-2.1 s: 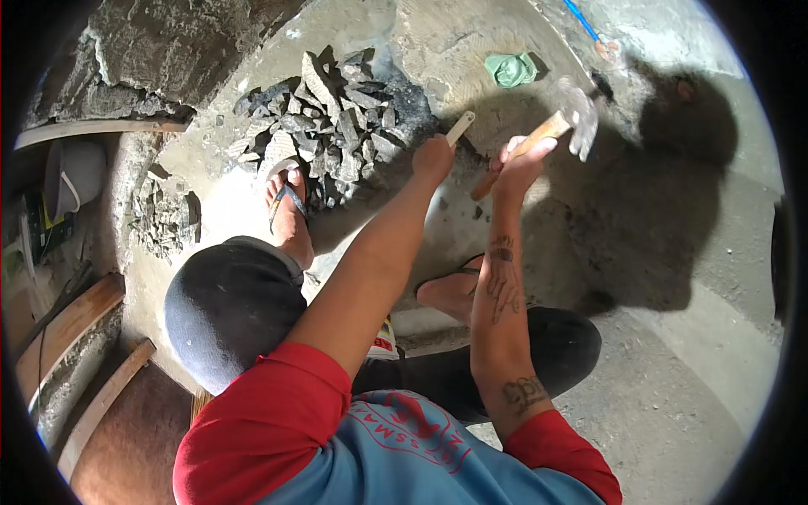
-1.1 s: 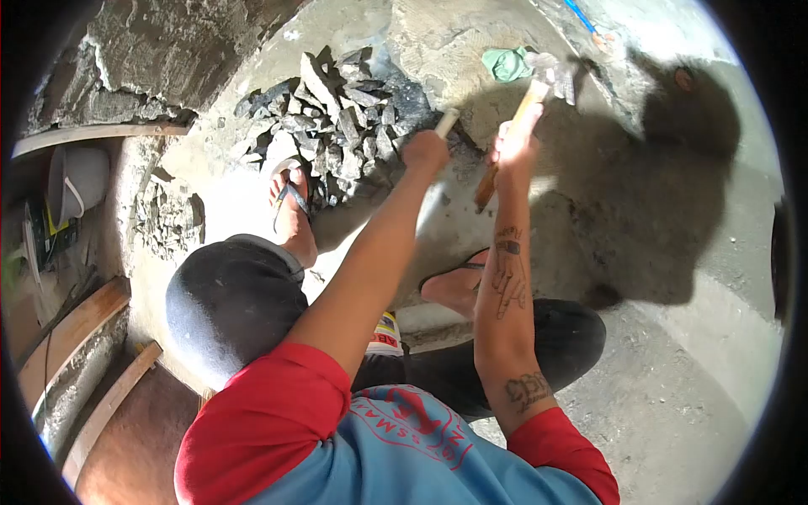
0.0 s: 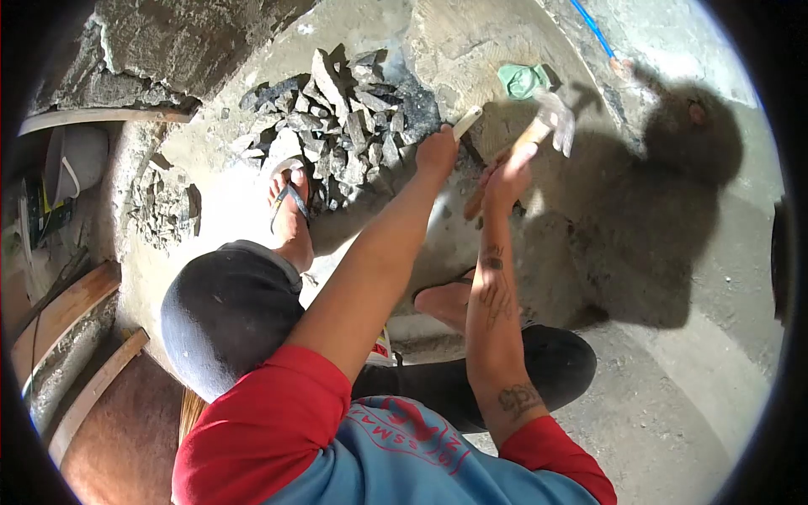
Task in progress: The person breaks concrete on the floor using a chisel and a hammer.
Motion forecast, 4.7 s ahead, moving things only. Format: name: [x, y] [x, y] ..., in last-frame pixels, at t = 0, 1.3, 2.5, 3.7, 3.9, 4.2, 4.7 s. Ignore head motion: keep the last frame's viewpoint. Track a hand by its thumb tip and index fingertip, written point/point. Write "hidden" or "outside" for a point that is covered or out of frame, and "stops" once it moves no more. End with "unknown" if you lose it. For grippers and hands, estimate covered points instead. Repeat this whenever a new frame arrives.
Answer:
claw hammer with wooden handle: [530, 138] [525, 142] [578, 146] [705, 302] [712, 317] [706, 306] [712, 313]
chisel with flat cream handle: [462, 126] [463, 125] hidden [409, 114] [385, 74] outside [317, 25]
left hand: [458, 141]/[444, 137] [454, 139]/[444, 137] [454, 132]/[445, 126] [403, 121]/[392, 109] [335, 56]/[326, 45] [303, 8]/outside [322, 45]/[285, 56]
right hand: [520, 146]/[488, 159] [515, 142]/[495, 153] [591, 125]/[567, 155] [730, 287]/[695, 306] [740, 303]/[711, 311] [736, 286]/[719, 292] [720, 291]/[702, 302]

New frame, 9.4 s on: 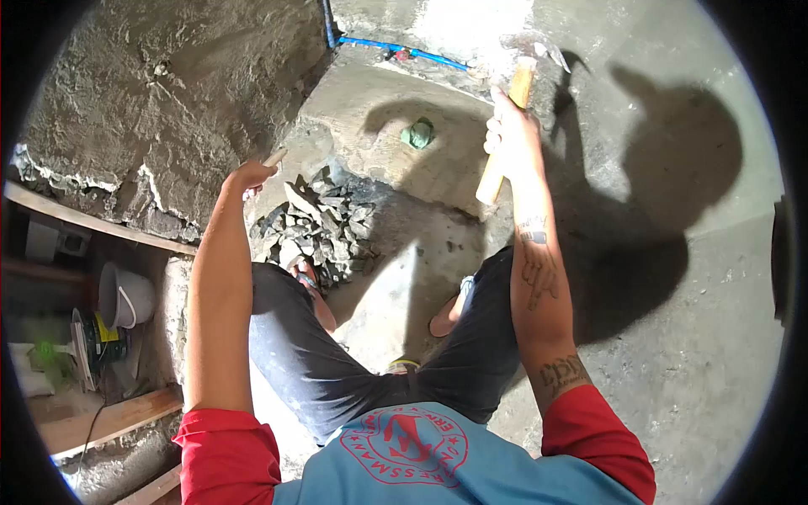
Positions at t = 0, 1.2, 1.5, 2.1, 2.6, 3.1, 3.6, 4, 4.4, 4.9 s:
claw hammer with wooden handle: [515, 107] [439, 71] [436, 73] [441, 71] [496, 132] [526, 134] [512, 130] [506, 133] [498, 132] [477, 125]
chisel with flat cream handle: [271, 162] [284, 164] [281, 163] [281, 162] [293, 155] [437, 232] [348, 219] [417, 243] stops
left hand: [278, 170]/[264, 183] [282, 167]/[263, 183] [278, 170]/[263, 182] [278, 169]/[261, 182] [295, 161]/[276, 175] [431, 246]/[423, 237] [349, 228]/[338, 228] [416, 249]/[402, 253] [409, 250]/[401, 263] [414, 250]/[404, 261]
right hand: [495, 92]/[506, 116] [428, 96]/[428, 113] [425, 94]/[422, 112] [430, 92]/[427, 109] [473, 99]/[479, 118] [507, 112]/[520, 134] [498, 103]/[495, 111] [490, 107]/[490, 114] [482, 107]/[486, 121] [457, 101]/[467, 120]

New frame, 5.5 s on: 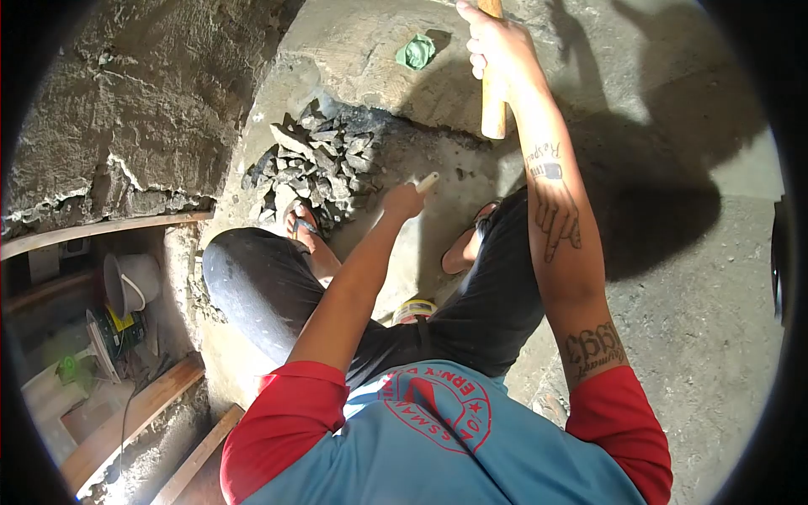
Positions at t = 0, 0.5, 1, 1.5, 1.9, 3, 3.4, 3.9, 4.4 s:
claw hammer with wooden handle: [492, 38] [494, 39] [480, 33] [479, 34] [482, 33] [471, 29] [470, 34] [449, 75] [433, 72]
chisel with flat cream handle: [424, 186] [413, 168] [419, 162] [421, 174] [426, 180] [390, 170] hidden hidden hidden
left hand: [425, 194]/[412, 194] [415, 179]/[402, 183] [420, 173]/[406, 175] [421, 185]/[406, 184] [424, 190]/[410, 188] [393, 180]/[383, 183] [376, 133]/[371, 134] [248, 100]/[249, 94] [263, 107]/[264, 108]
right hand: [465, 5]/[481, 30] [466, 4]/[471, 22] [453, 2]/[465, 27] [445, 12]/[463, 33] [449, 10]/[457, 24] [440, 15]/[454, 30] [432, 8]/[457, 33] [408, 43]/[442, 63] [396, 46]/[424, 67]

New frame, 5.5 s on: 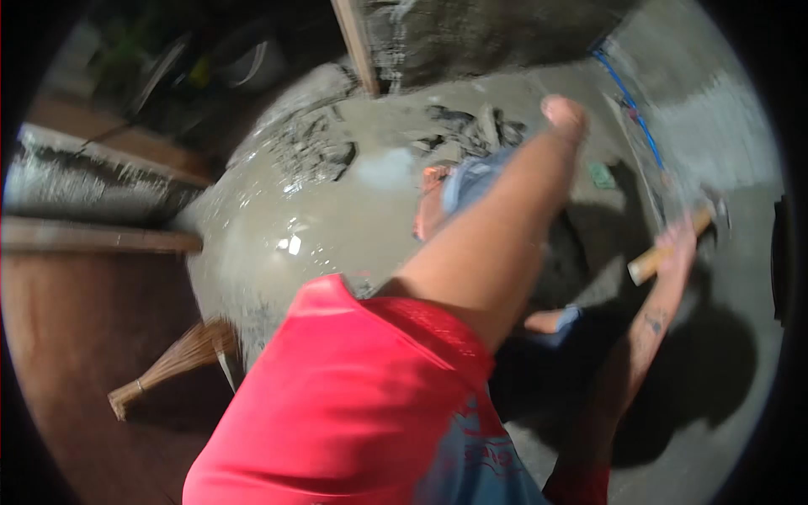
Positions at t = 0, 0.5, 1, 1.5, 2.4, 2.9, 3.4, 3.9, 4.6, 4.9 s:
claw hammer with wooden handle: [682, 236] [693, 254] [696, 249] [682, 225] [595, 213] [588, 219] [597, 216] [611, 211] [607, 206] [595, 211]
chisel with flat cream handle: hidden [555, 99] [584, 125] [582, 199] [574, 200] stops
left hand: [571, 118]/[568, 115] [548, 106]/[537, 95] [580, 130]/[567, 116] [579, 207]/[567, 202] [571, 207]/[560, 204] stops
right hand: [688, 206]/[681, 231] [696, 228]/[687, 249] [701, 226]/[693, 243] [683, 207]/[678, 224] [603, 214]/[584, 221] [594, 208]/[579, 221] [604, 207]/[589, 218] [615, 209]/[593, 215] [610, 203]/[591, 213] [604, 201]/[584, 213]

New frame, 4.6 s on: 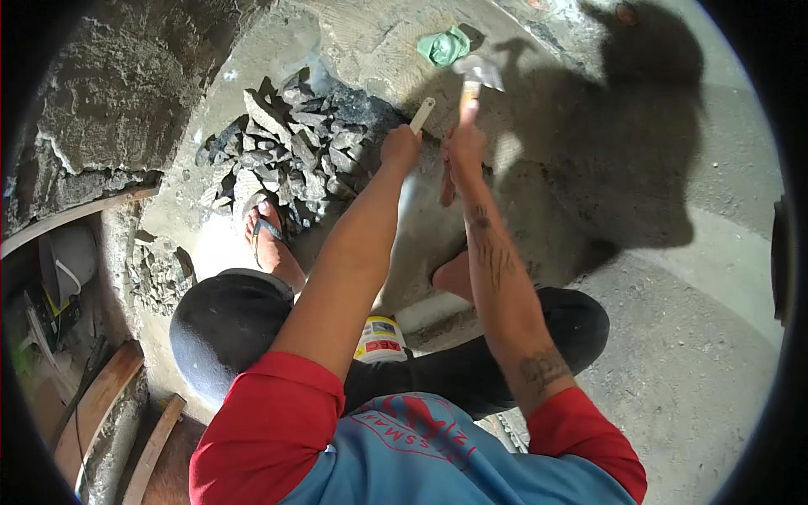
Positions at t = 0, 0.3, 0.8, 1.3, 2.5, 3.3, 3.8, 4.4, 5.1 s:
claw hammer with wooden handle: [466, 116] [454, 130] [488, 108] [470, 133] [479, 148] [528, 124] [532, 125] [520, 120] [459, 182]
chisel with flat cream handle: [420, 119] [421, 118] [420, 118] [401, 129] [442, 132] stops
left hand: [422, 134]/[407, 137] [422, 133]/[408, 136] [421, 133]/[408, 136] [398, 137]/[391, 138] [441, 149]/[426, 150] stops
right hand: [468, 110]/[448, 140] [459, 109]/[440, 142] [488, 102]/[460, 128] [480, 115]/[457, 145] [488, 146]/[466, 166] [531, 127]/[495, 144] [538, 128]/[499, 149] [523, 126]/[488, 142] [468, 154]/[453, 185]

